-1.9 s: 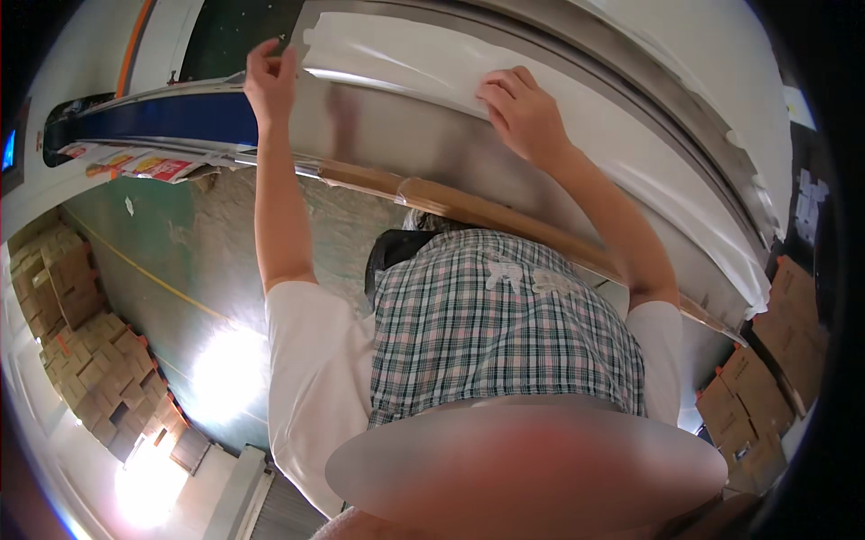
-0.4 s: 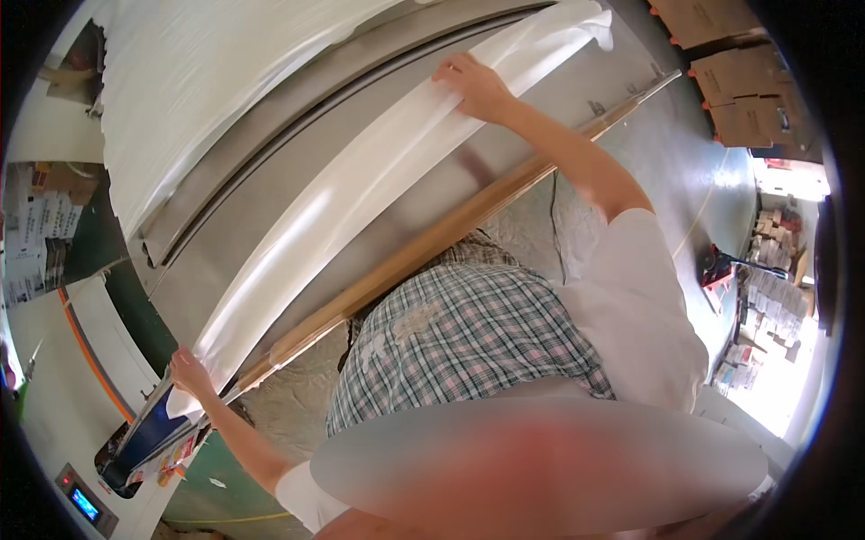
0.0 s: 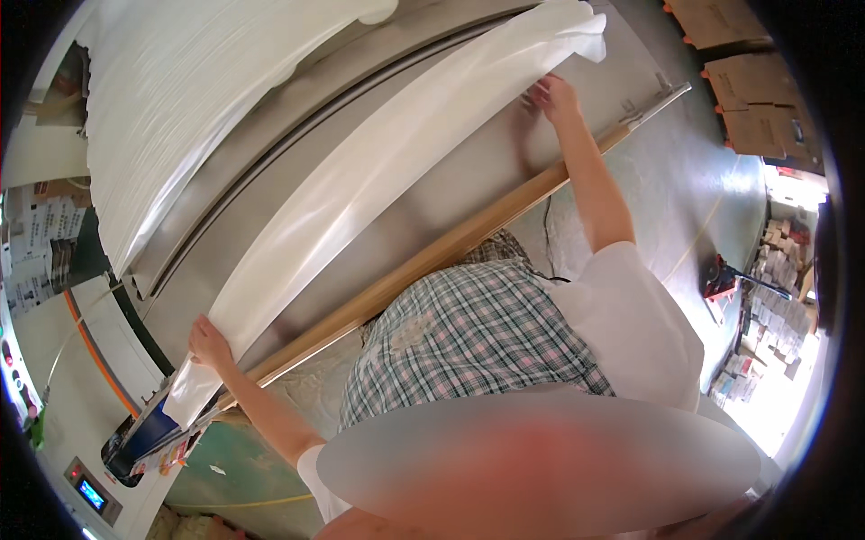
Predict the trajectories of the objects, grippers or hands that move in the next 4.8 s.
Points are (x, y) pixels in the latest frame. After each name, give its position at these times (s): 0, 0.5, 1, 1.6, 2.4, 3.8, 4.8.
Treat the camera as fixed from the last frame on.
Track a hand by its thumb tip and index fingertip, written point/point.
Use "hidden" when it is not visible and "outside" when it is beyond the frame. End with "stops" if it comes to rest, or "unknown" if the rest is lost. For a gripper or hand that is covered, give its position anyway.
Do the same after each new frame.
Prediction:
long stack of folded white tissue: (345, 193) (368, 169) (371, 171) (358, 188) (377, 169) (326, 196) (247, 322)
left hand: (204, 316)/(200, 319) (200, 321)/(198, 326) (200, 323)/(200, 327) (199, 326)/(200, 330) (199, 324)/(198, 328) (203, 325)/(201, 318) (237, 338)/(222, 335)
right hand: (544, 72)/(544, 68) (580, 33)/(600, 32) (586, 14)/(606, 9) (532, 33)/(507, 29) (597, 15)/(590, 11) (557, 3)/outside (378, 205)/(365, 193)

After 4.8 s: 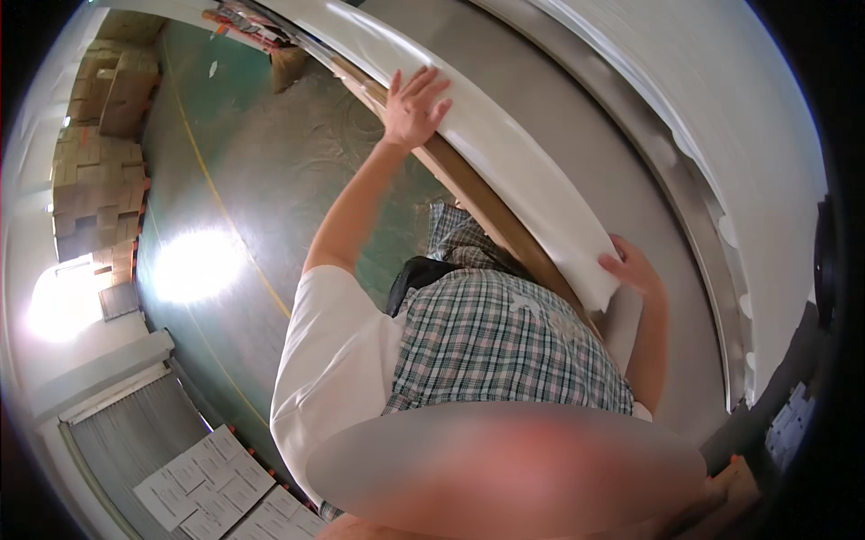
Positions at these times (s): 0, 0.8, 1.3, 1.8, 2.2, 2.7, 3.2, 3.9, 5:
long stack of folded white tissue: (453, 108) (322, 22) outside outside outside outside outside outside hidden
long stack of folded white tissue: hidden hidden hidden hidden hidden hidden hidden (568, 31) (611, 66)
left hand: (447, 102)/(447, 83) (428, 136)/(443, 99) outside outside outside outside outside outside (530, 19)/outside
right hand: (601, 259)/(601, 240) (470, 94)/(469, 98) (591, 117)/(578, 116) (602, 116)/(586, 116) (609, 118)/(591, 118) (611, 113)/(592, 117) (604, 117)/(585, 120) (592, 120)/(581, 121) (607, 32)/(615, 48)

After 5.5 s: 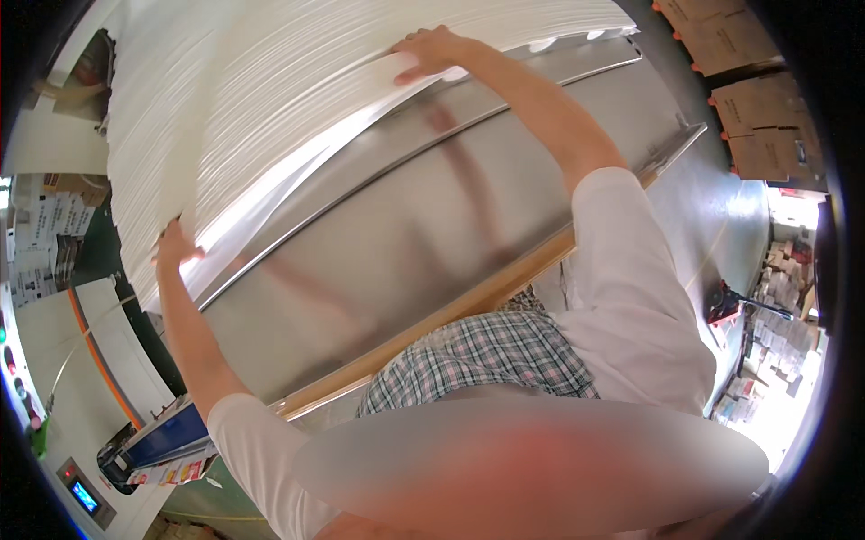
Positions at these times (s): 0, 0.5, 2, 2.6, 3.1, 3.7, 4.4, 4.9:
long stack of folded white tissue: (345, 111) (401, 87) (471, 257) (428, 210) (406, 216) (369, 223) (337, 252) (324, 258)
left hand: (201, 254)/(177, 219) (186, 280)/(165, 240) (250, 394)/(232, 375) (217, 324)/(220, 309) (452, 246)/(449, 225) (241, 329)/(227, 321) (198, 346)/(182, 337) (173, 356)/(174, 355)
right hand: (408, 80)/(398, 50) (604, 46)/(574, 18) (651, 140)/(646, 120) (637, 90)/(616, 82) (437, 161)/(414, 142) (353, 253)/(335, 263) (314, 288)/(301, 292) (337, 269)/(327, 271)

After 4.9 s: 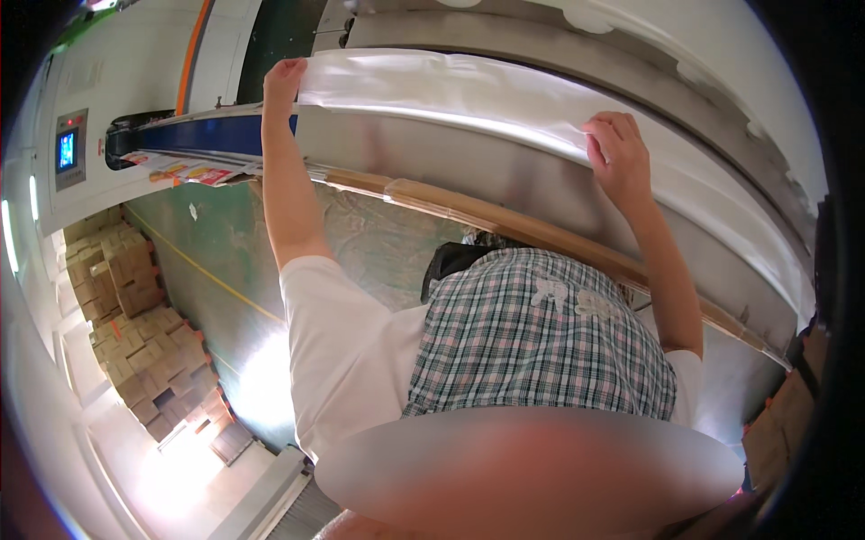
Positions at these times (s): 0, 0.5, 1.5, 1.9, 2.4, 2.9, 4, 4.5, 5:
long stack of folded white tissue: (574, 119) (612, 137) (654, 177) (680, 189) (681, 189) (674, 185) (561, 179) (393, 135) (155, 67)
left hand: (305, 63)/(304, 64) (393, 38)/(384, 38) (411, 89)/(395, 92) (403, 90)/(391, 94) (398, 89)/(389, 95) (396, 89)/(386, 95) (437, 154)/(433, 134) (448, 146)/(445, 130) (468, 179)/(468, 167)
right hand: (595, 137)/(592, 129) (605, 140)/(603, 125) (790, 276)/(797, 287) (806, 284)/(806, 287) (801, 283)/(809, 286) (805, 278)/(803, 277) (730, 252)/(722, 229) (609, 183)/(605, 171) (522, 125)/(516, 119)

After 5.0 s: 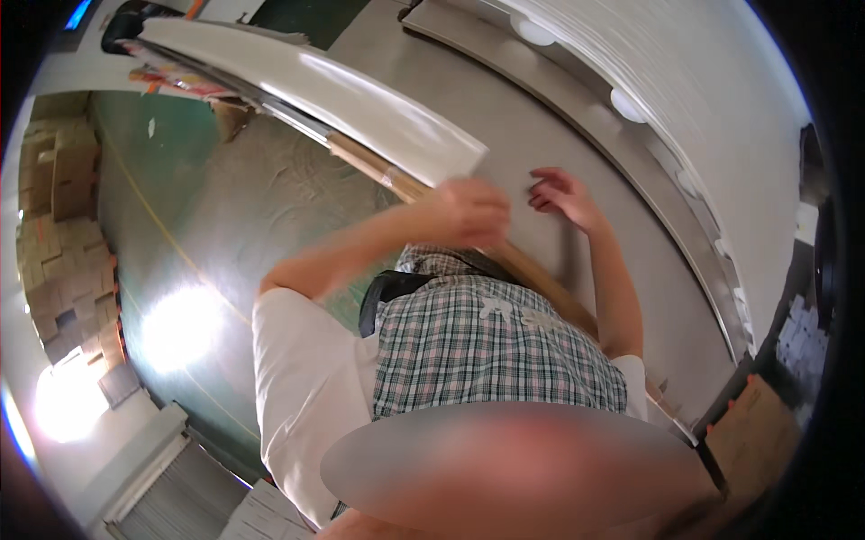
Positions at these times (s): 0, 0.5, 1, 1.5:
left hand: (495, 222)/(500, 212) outside outside outside
right hand: (545, 186)/(537, 176) (639, 159)/(618, 159) (632, 161)/(613, 161) (629, 170)/(611, 169)

